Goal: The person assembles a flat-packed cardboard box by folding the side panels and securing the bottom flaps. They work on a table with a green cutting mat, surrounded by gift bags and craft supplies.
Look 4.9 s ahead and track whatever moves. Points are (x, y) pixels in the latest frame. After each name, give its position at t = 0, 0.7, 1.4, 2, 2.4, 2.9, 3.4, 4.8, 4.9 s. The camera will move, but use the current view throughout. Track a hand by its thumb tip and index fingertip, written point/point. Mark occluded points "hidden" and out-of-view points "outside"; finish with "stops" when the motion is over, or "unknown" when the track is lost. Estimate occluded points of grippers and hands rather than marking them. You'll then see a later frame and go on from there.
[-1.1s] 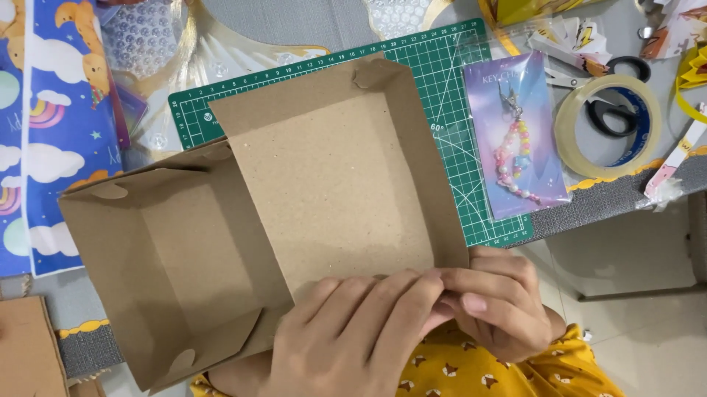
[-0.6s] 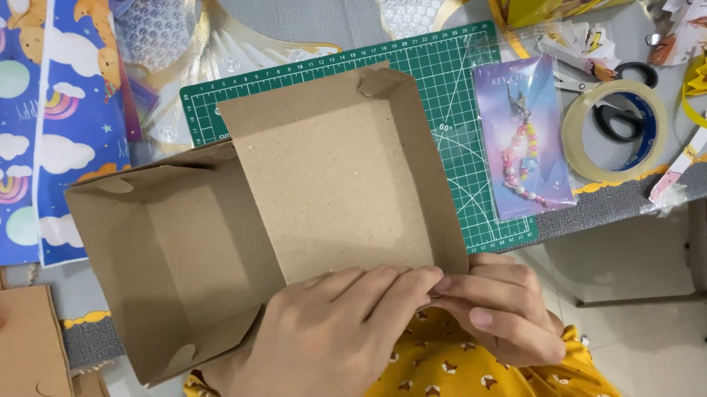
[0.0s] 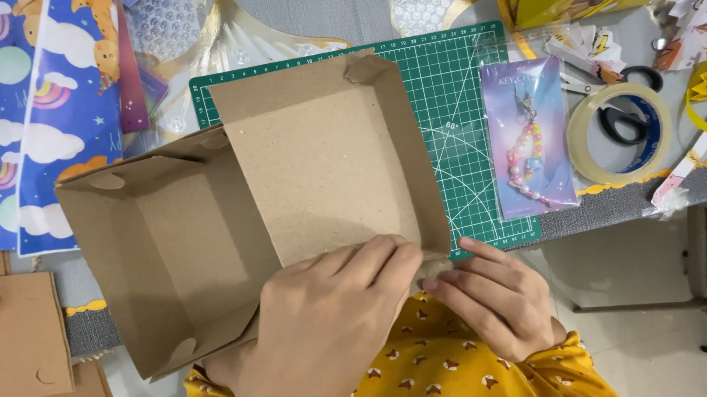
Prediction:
brown cardboard box with hinged lid: (253, 201) (265, 198) (259, 195) (253, 193) (254, 193) (259, 194) (258, 194) (374, 134) (373, 132)
left hand: (392, 249)/(391, 272) (426, 266)/(397, 284) (424, 260)/(389, 287) (416, 264)/(418, 248) (412, 268)/(420, 252) (413, 271)/(388, 285) (431, 297)/(403, 271) (248, 312)/(257, 284) (368, 370)/(349, 318)
right hand: (439, 290)/(437, 278) (442, 289)/(445, 288) (436, 287)/(440, 287) (433, 289)/(430, 288) (429, 287)/(428, 289) (429, 292)/(434, 291) (435, 281)/(433, 273) (473, 240)/(466, 245) (454, 255)/(448, 259)

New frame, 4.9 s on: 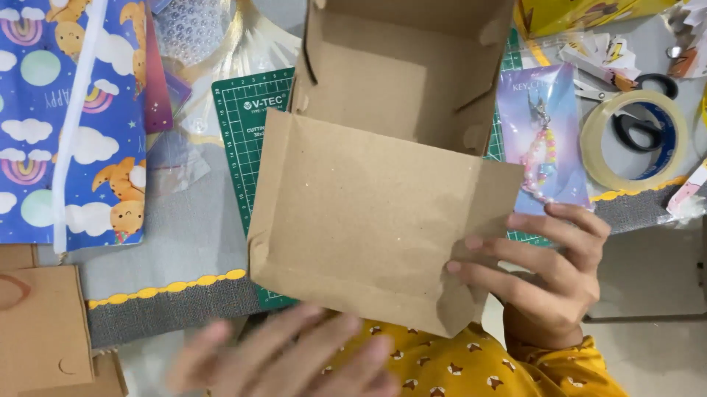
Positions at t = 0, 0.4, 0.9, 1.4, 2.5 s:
left hand: (381, 372)/(364, 319) (398, 322)/(394, 320) (394, 312)/(373, 323) (394, 308)/(388, 295) (408, 323)/(384, 289)
right hand: (467, 260)/(460, 264) (449, 300)/(432, 300) (409, 318)/(414, 332) (412, 315)/(410, 334) (434, 323)/(412, 320)

